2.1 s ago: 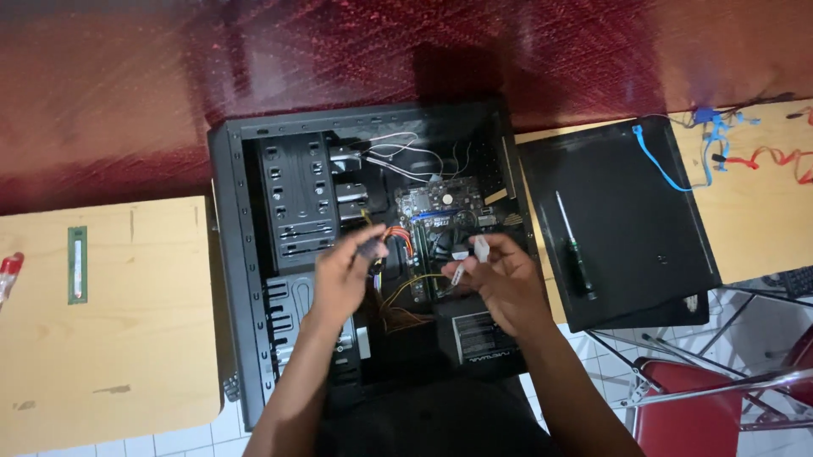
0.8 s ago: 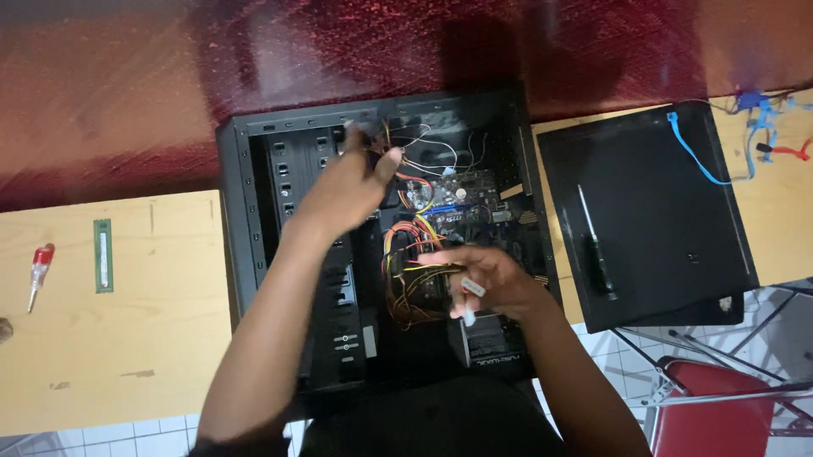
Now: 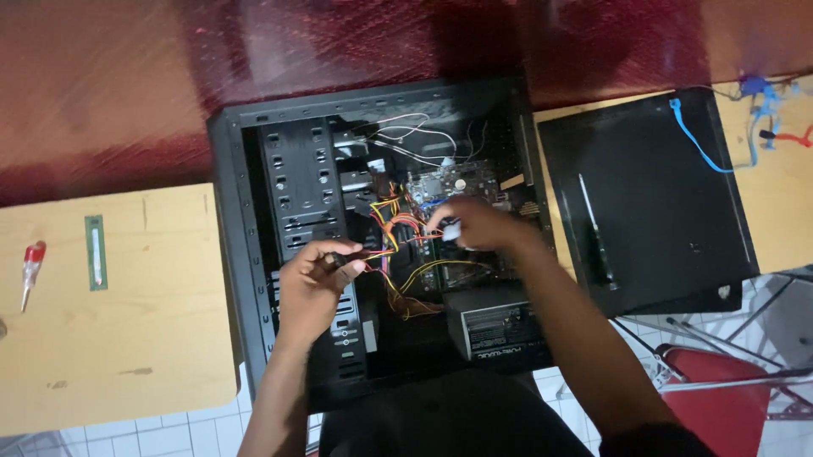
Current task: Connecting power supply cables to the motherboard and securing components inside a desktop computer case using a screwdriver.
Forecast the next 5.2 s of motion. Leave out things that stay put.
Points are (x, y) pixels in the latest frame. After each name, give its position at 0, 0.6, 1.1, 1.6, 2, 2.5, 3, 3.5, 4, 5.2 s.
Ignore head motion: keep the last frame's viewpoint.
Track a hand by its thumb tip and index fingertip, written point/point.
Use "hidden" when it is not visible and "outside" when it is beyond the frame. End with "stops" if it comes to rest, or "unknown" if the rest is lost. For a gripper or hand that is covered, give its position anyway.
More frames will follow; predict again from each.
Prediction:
power cable with white Molex connectors: (450, 232) (473, 278) (488, 292) (482, 280) (457, 279) (431, 291) (439, 283) (499, 309) (468, 293) (411, 268)
multicolored power supply cable with black connectors: (366, 256) (376, 252) (367, 238) (376, 253) (400, 271) (400, 274) (344, 274) (358, 282) (410, 251) (413, 234)
left hand: (362, 262)/(350, 250) (381, 260)/(367, 253) (368, 243)/(352, 233) (380, 260)/(366, 245) (404, 291)/(388, 281) (410, 304)/(404, 318) (333, 299)/(309, 310) (352, 304)/(366, 259) (412, 339)/(466, 291) (403, 302)/(463, 263)
right hand: (463, 241)/(445, 230) (493, 303)/(453, 250) (488, 314)/(480, 255) (479, 294)/(475, 235) (458, 298)/(437, 238) (448, 295)/(405, 283) (447, 293)/(408, 260) (506, 315)/(462, 306) (467, 291)/(468, 292) (373, 266)/(368, 271)

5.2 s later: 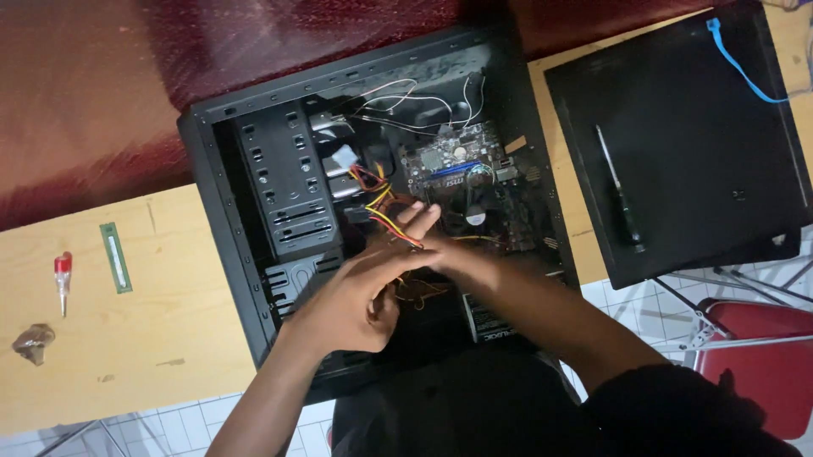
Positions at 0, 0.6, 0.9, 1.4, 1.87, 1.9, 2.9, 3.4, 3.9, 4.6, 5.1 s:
power cable with white Molex connectors: (417, 248) (419, 250) (431, 239) (504, 242) (492, 251) (495, 249) (496, 208) (484, 224) (501, 254) (472, 269) (475, 271)
multicolored power supply cable with black connectors: (391, 225) (396, 241) (382, 246) (420, 267) (453, 287) (451, 288) (437, 276) (418, 270) (421, 276) stops
left hand: (391, 295)/(445, 253) (399, 281)/(392, 197) (386, 288)/(374, 191) (413, 325)/(410, 217) (431, 355)/(453, 332) (430, 353)/(450, 329) (438, 298)/(432, 271) (419, 287)/(413, 262) (421, 294)/(416, 287) (425, 296)/(424, 284) (423, 293)/(423, 281)
right hand: (377, 249)/(373, 254) (381, 253)/(405, 258) (407, 230)/(392, 212) (493, 223)/(478, 216) (468, 248)/(441, 213) (471, 243)/(448, 209) (515, 182)/(474, 176) (482, 236)/(488, 198) (483, 265)/(493, 227) (468, 277)/(463, 252) (469, 272)/(459, 246)

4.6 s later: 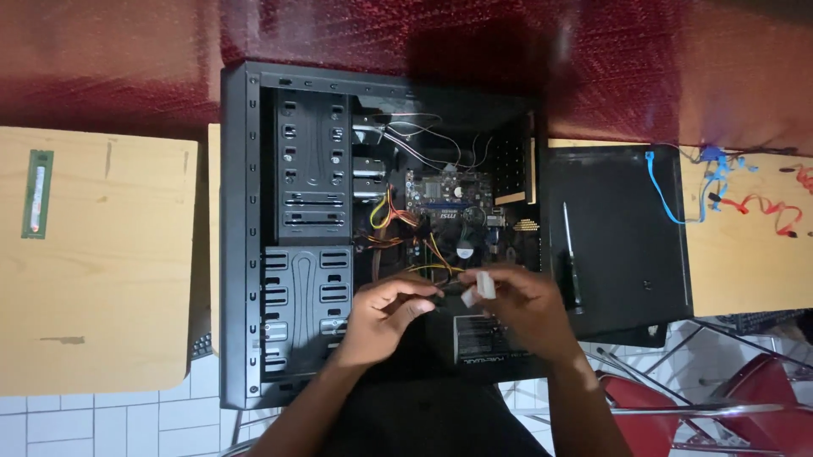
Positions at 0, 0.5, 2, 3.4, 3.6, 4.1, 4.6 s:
power cable with white Molex connectors: (479, 288) (476, 292) (455, 300) (449, 305) (448, 301) (442, 298) (531, 260)
multicolored power supply cable with black connectors: (429, 287) (428, 286) (417, 298) (419, 301) (418, 297) (415, 295) (423, 295)
right hand: (476, 295)/(472, 271) (474, 290)/(462, 267) (456, 308)/(446, 291) (447, 310)/(440, 296) (447, 308)/(442, 292) (436, 298)/(431, 286) (520, 275)/(518, 243)

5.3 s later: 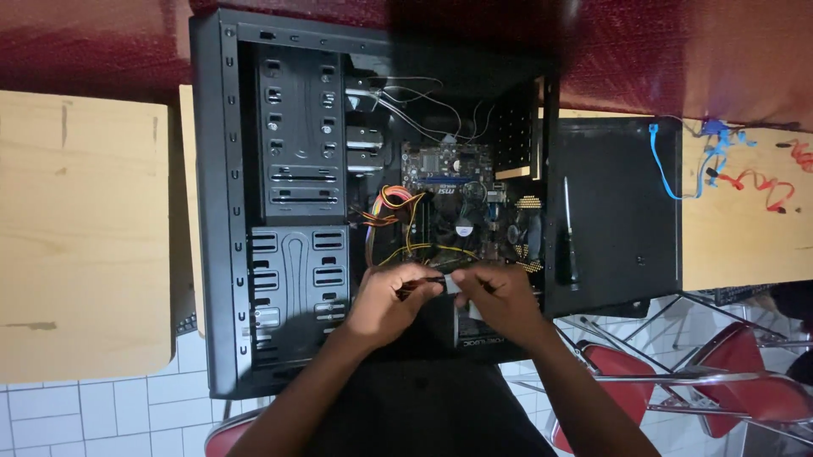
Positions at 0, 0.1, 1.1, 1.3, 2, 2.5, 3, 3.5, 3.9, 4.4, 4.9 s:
power cable with white Molex connectors: (455, 284) (455, 285) (449, 289) (449, 291) (452, 290) (448, 288) (445, 282) (441, 284) (443, 289) (460, 263) (454, 271)
multicolored power supply cable with black connectors: (424, 281) (424, 279) (425, 282) (424, 284) (432, 287) (427, 284) (423, 278) (419, 279) (422, 285) (421, 263) (425, 268)
left hand: (440, 283)/(442, 272) (441, 284)/(441, 273) (431, 282)/(433, 278) (431, 282)/(435, 280) (426, 305)/(431, 302) (432, 289)/(432, 286) (425, 282)/(427, 266) (423, 280)/(420, 284) (424, 281)/(423, 291) (422, 263)/(429, 277) (427, 268)/(430, 279)
right hand: (459, 276)/(451, 285) (458, 276)/(448, 283) (446, 284)/(461, 303) (443, 287)/(462, 304) (457, 279)/(434, 278) (451, 282)/(432, 283) (443, 274)/(443, 293) (440, 273)/(439, 292) (442, 275)/(443, 294) (461, 261)/(451, 251) (458, 277)/(443, 268)

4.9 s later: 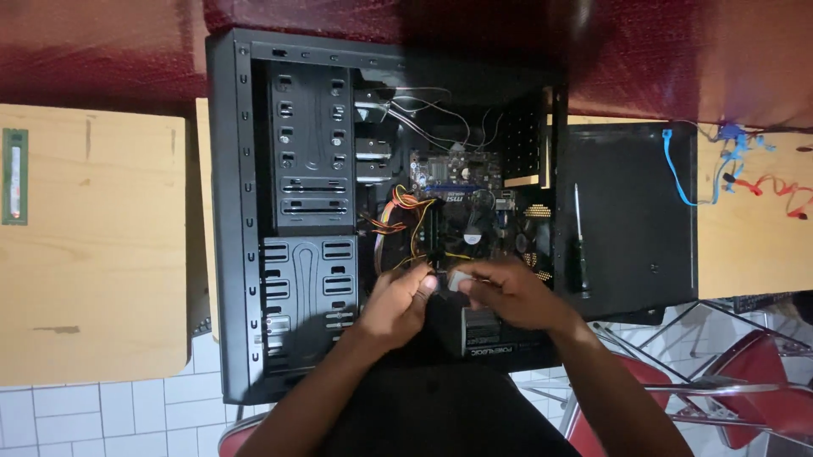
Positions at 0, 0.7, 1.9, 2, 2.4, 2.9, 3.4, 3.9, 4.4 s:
power cable with white Molex connectors: (460, 281) (460, 297) (462, 299) (461, 303) (459, 304) (455, 300) (450, 303) (436, 290) (462, 298)
multicolored power supply cable with black connectors: (431, 277) (436, 290) (437, 289) (441, 298) (439, 300) (437, 296) (433, 300) (427, 295) (440, 285)
left hand: (433, 277)/(436, 288) (436, 289)/(431, 304) (443, 297)/(443, 289) (447, 295)/(446, 301) (441, 294)/(436, 307) (437, 289)/(437, 308) (433, 295)/(431, 313) (431, 301)/(426, 304) (443, 283)/(444, 305)
right hand: (463, 286)/(449, 277) (460, 297)/(450, 302) (468, 299)/(447, 292) (472, 303)/(446, 295) (461, 303)/(457, 319) (455, 297)/(459, 317) (446, 301)/(456, 319) (428, 288)/(440, 303) (468, 309)/(446, 297)

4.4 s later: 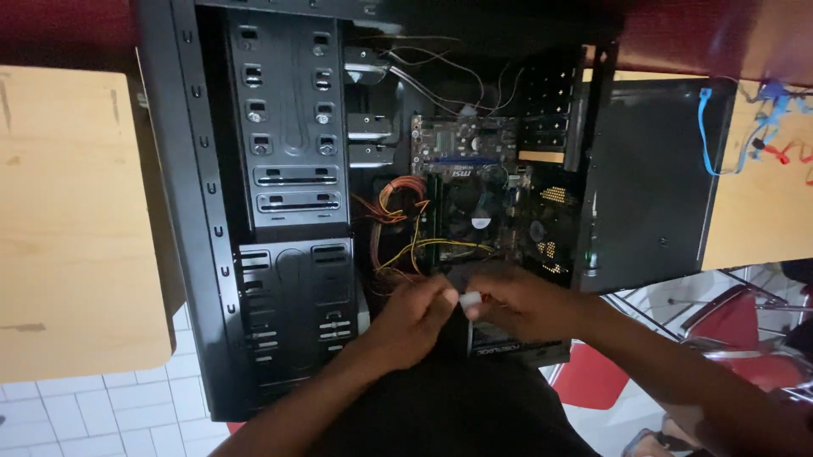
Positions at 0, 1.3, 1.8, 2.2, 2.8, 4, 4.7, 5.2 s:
power cable with white Molex connectors: (471, 301) (450, 294) (522, 247) (488, 296) (468, 316) (467, 318) (452, 303) (469, 320)
multicolored power supply cable with black connectors: (450, 292) (429, 285) (426, 285) (420, 302) (430, 319) (446, 307) (434, 298) (455, 323)
left hand: (454, 293)/(453, 313) (436, 279)/(439, 307) (429, 291)/(435, 313) (403, 287)/(422, 304) (416, 304)/(434, 330) (455, 308)/(446, 328) (452, 301)/(446, 326) (463, 311)/(447, 341)
right hand: (478, 314)/(453, 298) (455, 309)/(452, 298) (519, 259)/(497, 253) (490, 300)/(481, 286) (476, 322)/(457, 300) (473, 315)/(460, 295) (458, 299)/(445, 283) (479, 323)/(474, 332)

